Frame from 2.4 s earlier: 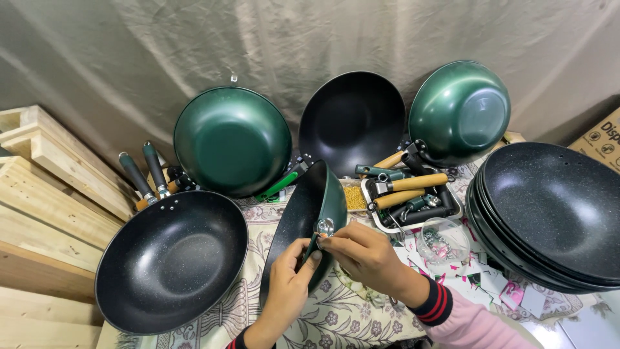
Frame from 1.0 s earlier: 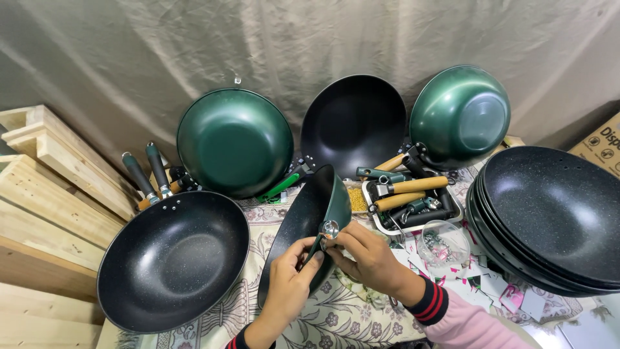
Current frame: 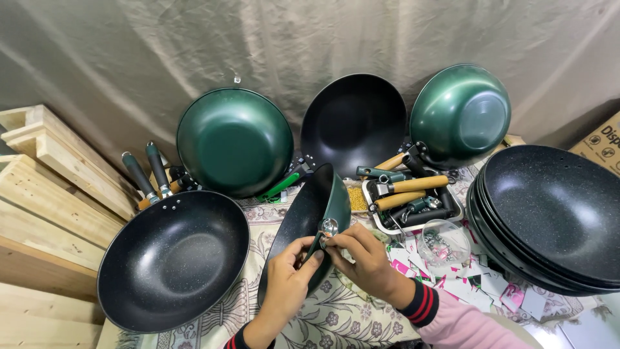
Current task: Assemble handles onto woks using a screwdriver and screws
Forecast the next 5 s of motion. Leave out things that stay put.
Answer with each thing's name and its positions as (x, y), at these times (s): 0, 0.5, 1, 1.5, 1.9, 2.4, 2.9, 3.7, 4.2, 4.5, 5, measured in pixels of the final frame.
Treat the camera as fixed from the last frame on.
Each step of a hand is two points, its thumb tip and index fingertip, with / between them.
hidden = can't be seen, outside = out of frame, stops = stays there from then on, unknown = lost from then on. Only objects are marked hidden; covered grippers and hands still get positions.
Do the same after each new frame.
green wok with black speckled interior and metal bracket: (304, 231) (304, 231) (304, 230) (304, 229) (303, 231) (303, 233) (302, 234) (306, 233) (315, 251) (321, 261) (330, 267)
left hand: (322, 251)/(324, 245) (322, 252)/(324, 244) (323, 252)/(325, 245) (318, 251)/(321, 239) (318, 250)/(326, 237) (321, 251)/(330, 236) (320, 254)/(320, 234) (330, 255)/(329, 240) (358, 281)/(344, 234) (376, 292)/(357, 258) (311, 232)/(304, 199)
right hand: (329, 246)/(331, 239) (340, 247)/(324, 242) (329, 246)/(328, 241) (335, 239)/(337, 232) (334, 239)/(334, 232) (335, 241)/(343, 248) (328, 247)/(328, 242) (333, 244)/(333, 239) (357, 228)/(355, 227) (361, 236)/(360, 217) (379, 213)/(370, 204)

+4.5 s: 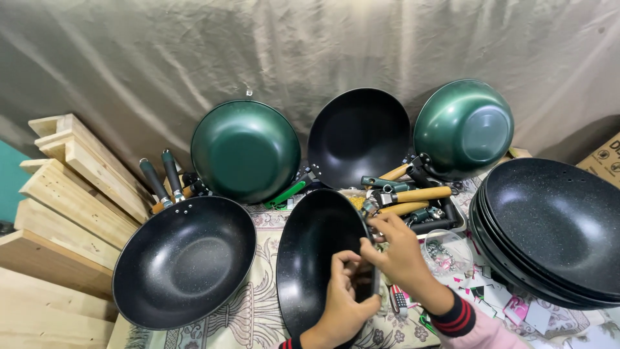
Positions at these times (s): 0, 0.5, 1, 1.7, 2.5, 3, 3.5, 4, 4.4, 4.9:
green wok with black speckled interior and metal bracket: (325, 264) (334, 270) (335, 280) (334, 280) (328, 280) (329, 279) (330, 281) (329, 285) (333, 277) (333, 277)
screwdriver with red and white handle: (397, 298) (397, 298) (397, 298) (397, 298) (397, 298) (409, 299) (412, 300) (445, 289) (352, 261) (334, 256)
left hand: (377, 295)/(360, 262) (316, 236)/(310, 204) (282, 233)/(279, 226) (272, 239)/(275, 228) (398, 267)/(397, 245) (393, 280)/(390, 252) (297, 261)/(292, 238) (299, 270)/(290, 246) (324, 266)/(318, 255) (340, 277)/(329, 256)
right hand: (364, 241)/(363, 223) (382, 220)/(374, 212) (377, 239)/(369, 221) (382, 236)/(377, 224) (397, 288)/(397, 285) (389, 278)/(398, 272) (402, 283)/(409, 277) (433, 289)/(442, 286) (350, 268)/(348, 264) (331, 264)/(328, 254)

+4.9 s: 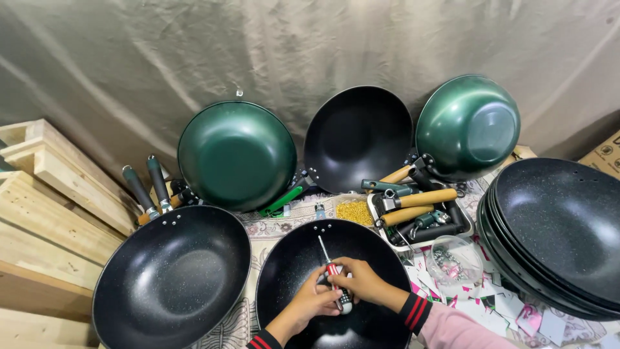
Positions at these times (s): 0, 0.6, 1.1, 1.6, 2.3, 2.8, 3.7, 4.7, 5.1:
screwdriver with red and white handle: (334, 273) (327, 265) stops
left hand: (341, 292)/(328, 268) (335, 287)/(322, 254) (333, 288)/(322, 255) (331, 293)/(319, 255) (336, 293)/(322, 262) (331, 300)/(328, 269) (336, 293)/(320, 261) (332, 294)/(322, 259) (335, 288)/(317, 256)
right hand: (331, 278)/(327, 267) (325, 276)/(323, 253) (323, 278)/(320, 257) (325, 278)/(323, 257) (329, 275)/(327, 256) (325, 283)/(322, 283) (324, 285)/(321, 277) stops

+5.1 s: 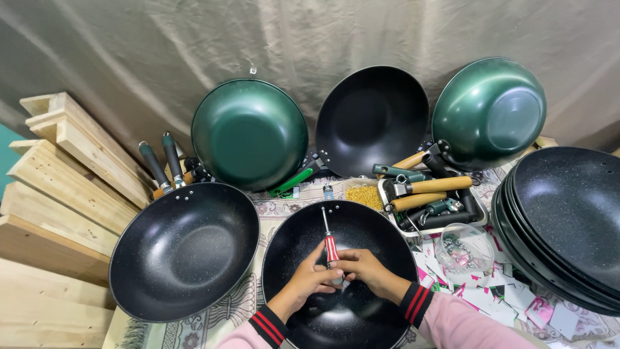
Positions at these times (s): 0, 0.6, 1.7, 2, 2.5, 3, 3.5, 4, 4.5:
left hand: (342, 272)/(325, 240) (343, 277)/(329, 244) (346, 282)/(328, 247) (340, 282)/(333, 247) (338, 279)/(332, 245) (343, 279)/(335, 249) (341, 284)/(333, 253) stops
right hand: (332, 265)/(327, 262) (334, 263)/(328, 261) (333, 264)/(328, 257) (333, 266)/(327, 257) (335, 268)/(330, 249) (335, 264)/(331, 258) (334, 272)/(330, 264) stops

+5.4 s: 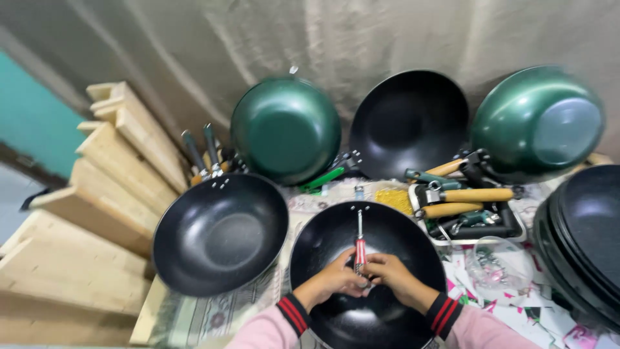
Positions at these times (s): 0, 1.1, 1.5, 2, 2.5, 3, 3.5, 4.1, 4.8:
left hand: (366, 284)/(362, 250) (366, 280)/(363, 248) (369, 274)/(359, 244) stops
right hand: (361, 269)/(357, 265) (362, 268)/(356, 252) (363, 263)/(364, 262) (366, 263)/(361, 259) stops

